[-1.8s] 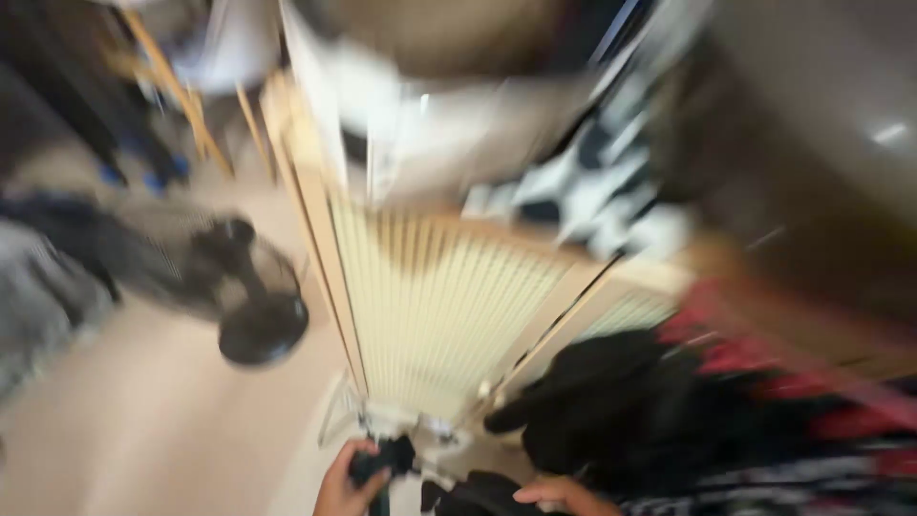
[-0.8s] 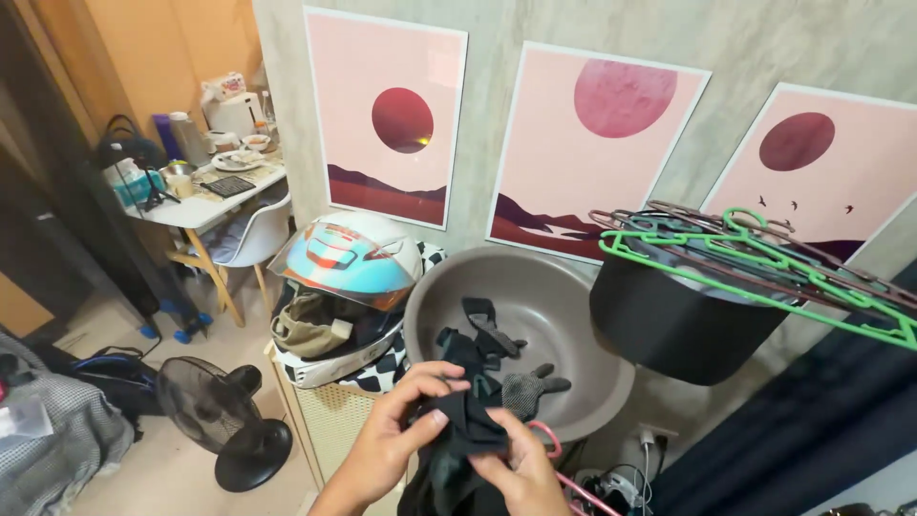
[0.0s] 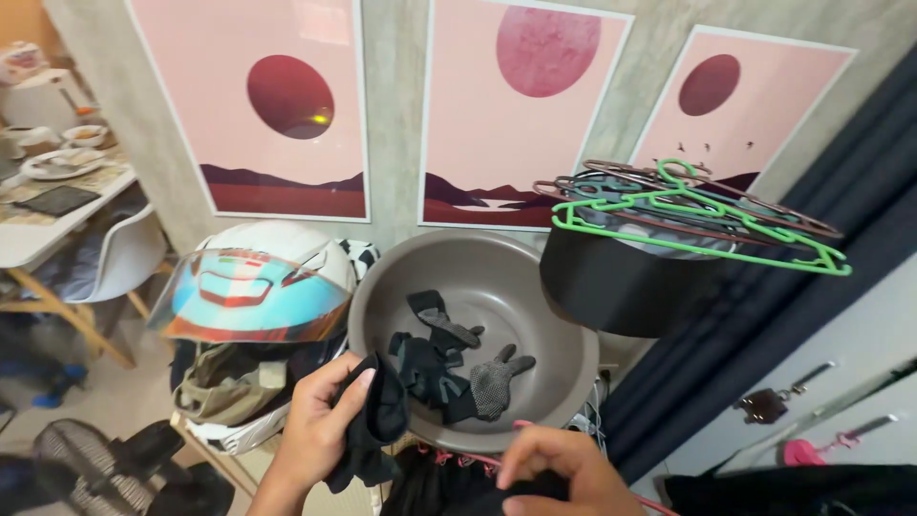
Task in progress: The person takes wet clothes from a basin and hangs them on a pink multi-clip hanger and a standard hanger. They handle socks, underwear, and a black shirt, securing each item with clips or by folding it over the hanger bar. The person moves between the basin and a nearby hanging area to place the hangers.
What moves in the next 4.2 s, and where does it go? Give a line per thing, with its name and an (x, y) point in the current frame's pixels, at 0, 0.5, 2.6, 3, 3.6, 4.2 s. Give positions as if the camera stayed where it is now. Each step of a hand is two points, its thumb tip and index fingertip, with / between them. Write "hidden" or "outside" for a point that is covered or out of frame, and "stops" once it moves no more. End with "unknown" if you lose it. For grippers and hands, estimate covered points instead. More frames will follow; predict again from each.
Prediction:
black and green glove: (372, 423) (439, 308) (437, 344) stops
black sleeveless top: (523, 496) (615, 515) outside outside (472, 483) outside
left hand: (367, 370)/(371, 395) (454, 265)/(434, 281) unknown
right hand: (503, 499)/(510, 482) (660, 512)/(668, 500) outside/(517, 496) outside/(602, 502) outside/(568, 475) (691, 472)/(635, 440)

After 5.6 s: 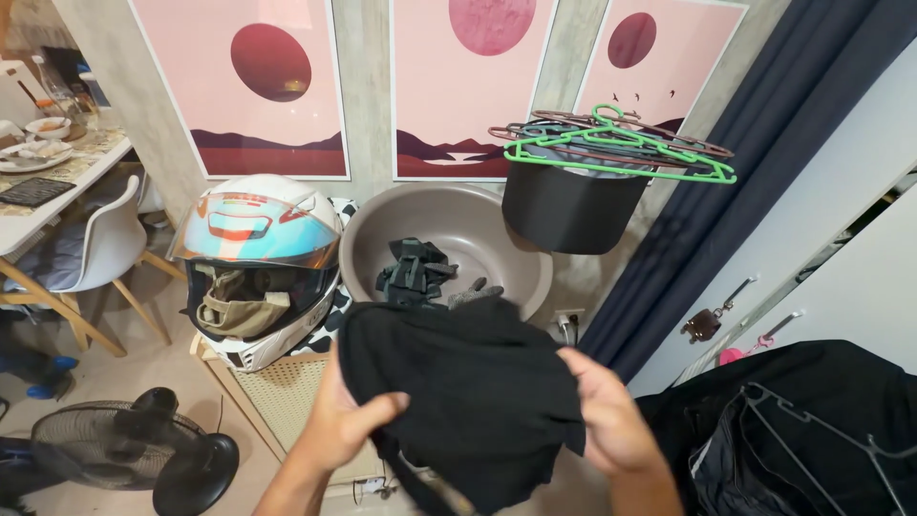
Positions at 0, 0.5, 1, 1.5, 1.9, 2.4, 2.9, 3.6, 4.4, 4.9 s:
black sleeveless top: (461, 394) (502, 366) (494, 358) (485, 389) (475, 403) (451, 428) (355, 455) (397, 415) (489, 450) (428, 457)
left hand: (404, 397)/(380, 331) (425, 416)/(407, 320) (319, 336)/(301, 363) (474, 302)/(460, 334) (391, 347)/(396, 332) (379, 362)/(387, 402) (408, 312)/(457, 332) (146, 309)/(194, 243) outside/(474, 462) unknown
right hand: (548, 398)/(536, 365) (629, 255)/(582, 244) (735, 231)/(745, 225) (500, 391)/(501, 348) (531, 375)/(502, 344) (477, 382)/(473, 347) (422, 423)/(407, 400) (521, 356)/(510, 360) (546, 412)/(528, 391) (513, 388)/(484, 384)

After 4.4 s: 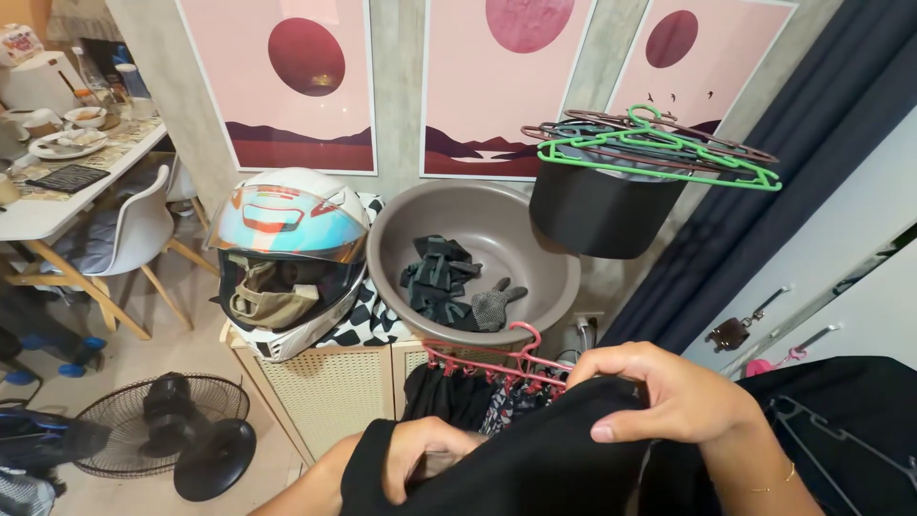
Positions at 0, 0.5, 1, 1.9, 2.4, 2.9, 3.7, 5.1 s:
black sleeveless top: (530, 466) (460, 466) (504, 451) outside outside outside (850, 373) (884, 380)
gray-brown plastic hanger: hidden hidden hidden hidden hidden hidden (659, 139) (845, 40)
right hand: (592, 431)/(570, 407) (549, 400)/(518, 394) (689, 370)/(686, 351) outside outside unknown

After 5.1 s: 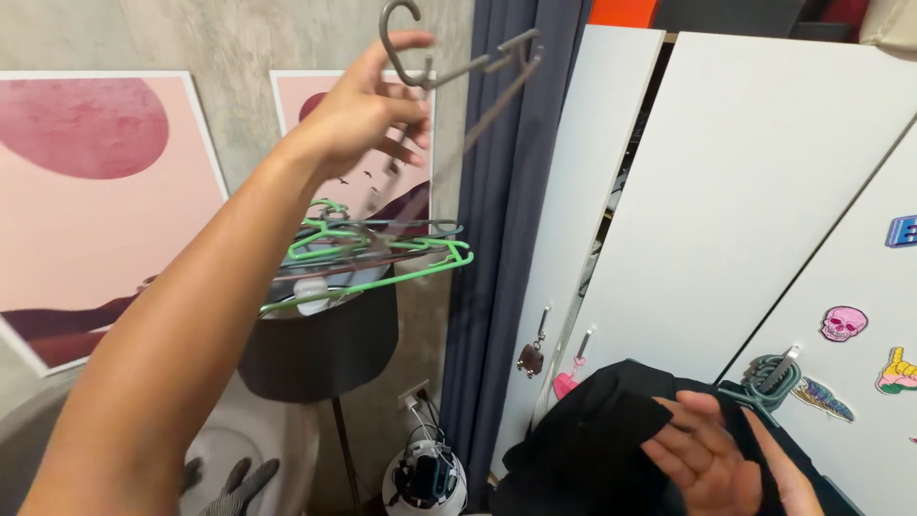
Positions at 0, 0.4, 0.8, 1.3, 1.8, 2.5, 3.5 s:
black sleeveless top: (602, 459) outside outside outside outside outside outside
gray-brown plastic hanger: (430, 122) (469, 511) outside outside outside (556, 509) outside
left hand: (418, 115)/(427, 49) (375, 398)/(400, 391) outside outside outside outside outside
right hand: (747, 409)/(683, 397) (741, 448)/(675, 442) outside outside outside outside outside

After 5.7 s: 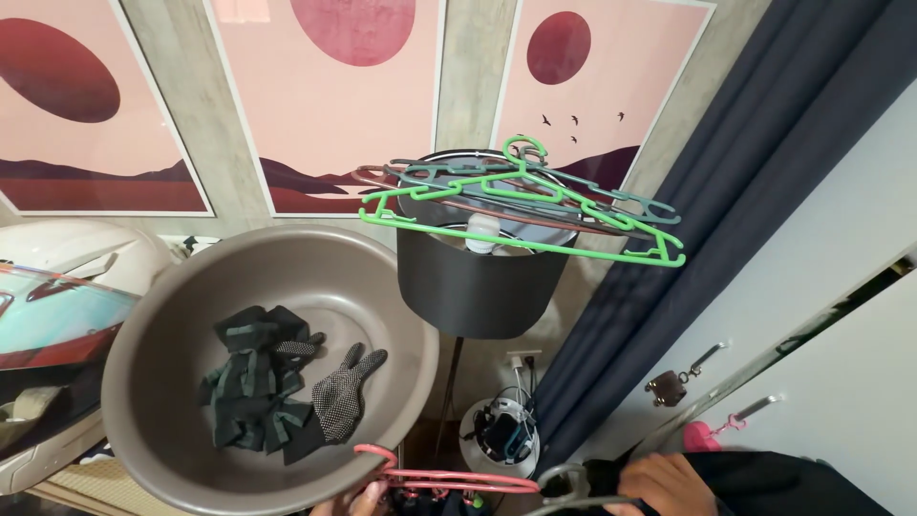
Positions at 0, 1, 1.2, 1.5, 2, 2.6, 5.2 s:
pink multi-clip hanger with clothes: (430, 480) (337, 510) outside outside outside outside hidden
gray-brown plastic hanger: (573, 499) (587, 491) (598, 505) outside outside outside hidden
left hand: (379, 490)/(370, 464) (362, 488)/(351, 489) (388, 494)/(378, 492) outside/(508, 471) outside outside outside
right hand: (607, 499)/(623, 492) (632, 503)/(641, 509) (630, 510)/(644, 514) outside outside outside unknown

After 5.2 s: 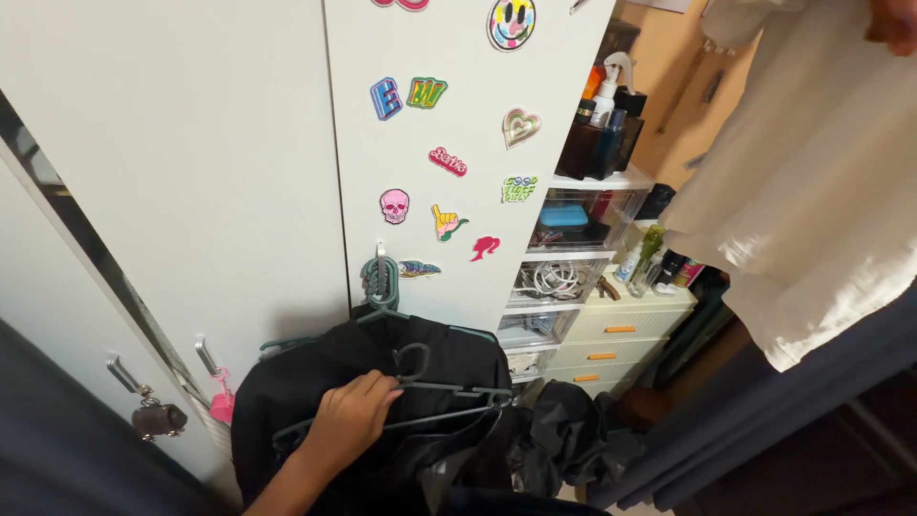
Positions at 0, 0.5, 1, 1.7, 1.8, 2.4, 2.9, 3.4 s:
pink multi-clip hanger with clothes: hidden (595, 490) (495, 479) (592, 497) outside outside hidden hidden
gray-brown plastic hanger: hidden (588, 502) (527, 486) (592, 513) outside outside hidden hidden
gray hanger with dark garment: (408, 409) (462, 423) (555, 476) outside outside outside hidden hidden
left hand: (398, 393)/(391, 391) (453, 382)/(434, 400) (526, 451)/(511, 469) outside outside outside unknown

